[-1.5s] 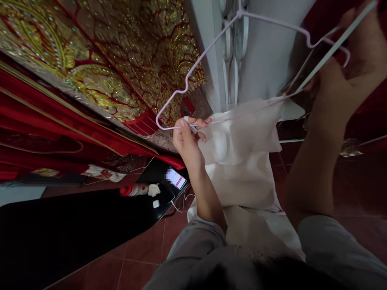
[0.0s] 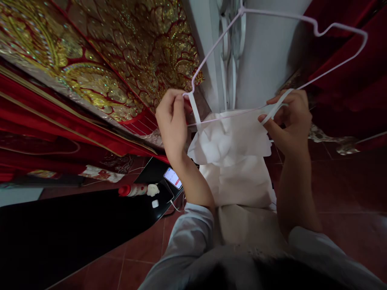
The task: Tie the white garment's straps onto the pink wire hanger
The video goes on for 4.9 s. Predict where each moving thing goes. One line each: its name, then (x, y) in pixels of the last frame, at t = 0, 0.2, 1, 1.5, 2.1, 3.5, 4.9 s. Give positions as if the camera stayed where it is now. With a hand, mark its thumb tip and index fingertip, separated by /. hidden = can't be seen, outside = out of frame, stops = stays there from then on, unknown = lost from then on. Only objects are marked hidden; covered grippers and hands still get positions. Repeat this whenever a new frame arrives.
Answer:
pink wire hanger: (260, 64) (251, 67) (244, 67) (244, 70) (247, 69) (252, 66) (256, 66)
left hand: (181, 94)/(187, 101) (174, 112)/(177, 112) (175, 114)/(183, 121) (181, 118)/(190, 122) (147, 122)/(152, 109) (188, 115)/(198, 123) (192, 101)/(181, 98)
right hand: (255, 119)/(266, 106) (248, 125)/(257, 111) (286, 79)/(306, 39) (235, 130)/(236, 114) (241, 129)/(240, 112) unknown

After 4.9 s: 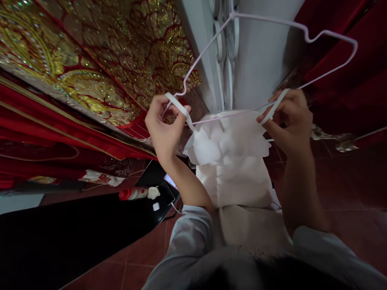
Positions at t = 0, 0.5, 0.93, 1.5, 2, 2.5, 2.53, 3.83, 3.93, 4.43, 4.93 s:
pink wire hanger: (251, 68) (247, 70) (247, 69) (244, 69) (247, 71) (246, 71) (246, 71) (236, 71) (238, 71) (243, 71) (249, 69)
left hand: (189, 104)/(178, 101) (172, 111)/(169, 110) (181, 115)/(182, 120) (182, 116)/(181, 120) (200, 125)/(202, 122) (133, 104)/(150, 91) (129, 106)/(142, 92) (180, 118)/(186, 123) (180, 119)/(187, 124) (187, 121)/(193, 121) (172, 125)/(158, 114)
right hand: (253, 122)/(262, 118) (250, 124)/(266, 108) (329, 71)/(353, 49) (279, 88)/(292, 42) (240, 129)/(239, 114) (240, 130)/(237, 114) (241, 130)/(237, 114) (299, 79)/(317, 25) (305, 70)/(345, 10) (251, 120)/(255, 107) (252, 119)/(256, 109)

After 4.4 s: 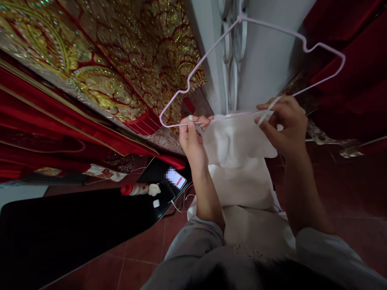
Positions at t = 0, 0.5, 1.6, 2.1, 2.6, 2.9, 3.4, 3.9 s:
pink wire hanger: (249, 71) (255, 69) (251, 68) (252, 69) (247, 67) (241, 71) (253, 67) (243, 71)
left hand: (192, 118)/(197, 119) (176, 122)/(163, 111) (196, 116)/(197, 116) (197, 116)/(197, 118) (194, 115)/(194, 118) (195, 116)/(194, 117) (195, 115)/(197, 118) (199, 117)/(200, 118)
right hand: (255, 120)/(259, 107) (256, 120)/(261, 110) (285, 112)/(303, 97) (318, 74)/(339, 62) (299, 77)/(305, 65) (245, 116)/(252, 96) (259, 95)/(258, 83) (230, 130)/(231, 112)

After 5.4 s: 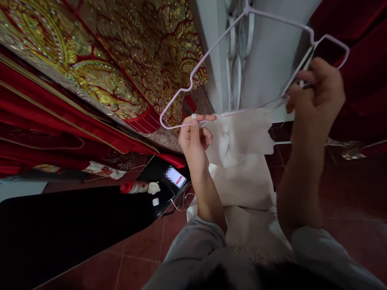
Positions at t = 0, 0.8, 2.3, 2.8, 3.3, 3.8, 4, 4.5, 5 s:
pink wire hanger: (252, 67) (252, 67) (261, 67) (259, 66) (260, 65) (250, 70) (250, 71) (262, 67) (258, 71)
left hand: (195, 115)/(203, 121) (194, 115)/(203, 120) (177, 102)/(175, 103) (185, 117)/(182, 123) (190, 117)/(183, 123) (187, 118)/(178, 123) (187, 117)/(178, 123) (191, 116)/(184, 123) (212, 128)/(210, 124)

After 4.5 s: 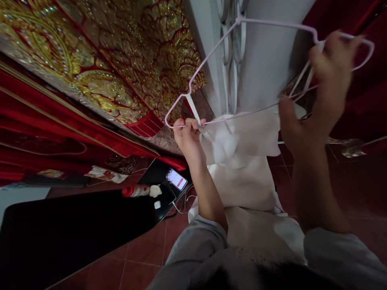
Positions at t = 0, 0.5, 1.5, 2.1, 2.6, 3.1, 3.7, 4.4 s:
left hand: (189, 119)/(182, 127) (210, 130)/(207, 126) (183, 119)/(185, 126) (183, 120)/(185, 124) (181, 123)/(183, 126) (182, 121)/(183, 126) (184, 122)/(185, 125) (181, 120)/(168, 113)
right hand: (277, 105)/(299, 54) (240, 135)/(237, 129) (270, 113)/(287, 97) (273, 104)/(276, 102) (293, 80)/(299, 33) (293, 64)/(318, 16) (292, 91)/(299, 74) unknown

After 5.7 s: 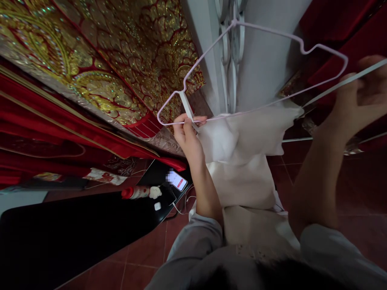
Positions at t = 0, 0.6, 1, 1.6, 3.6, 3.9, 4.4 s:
left hand: (186, 117)/(188, 117) (190, 117)/(191, 119) (191, 127)/(198, 133) (157, 119)/(150, 111) (192, 116)/(201, 121) (197, 119)/(201, 121) (159, 129)/(158, 123)
right hand: (341, 82)/(357, 67) (276, 107)/(276, 79) (242, 136)/(242, 119) (240, 133)/(239, 116) (356, 75)/(377, 41) (248, 131)/(254, 103) (253, 130)/(260, 105)

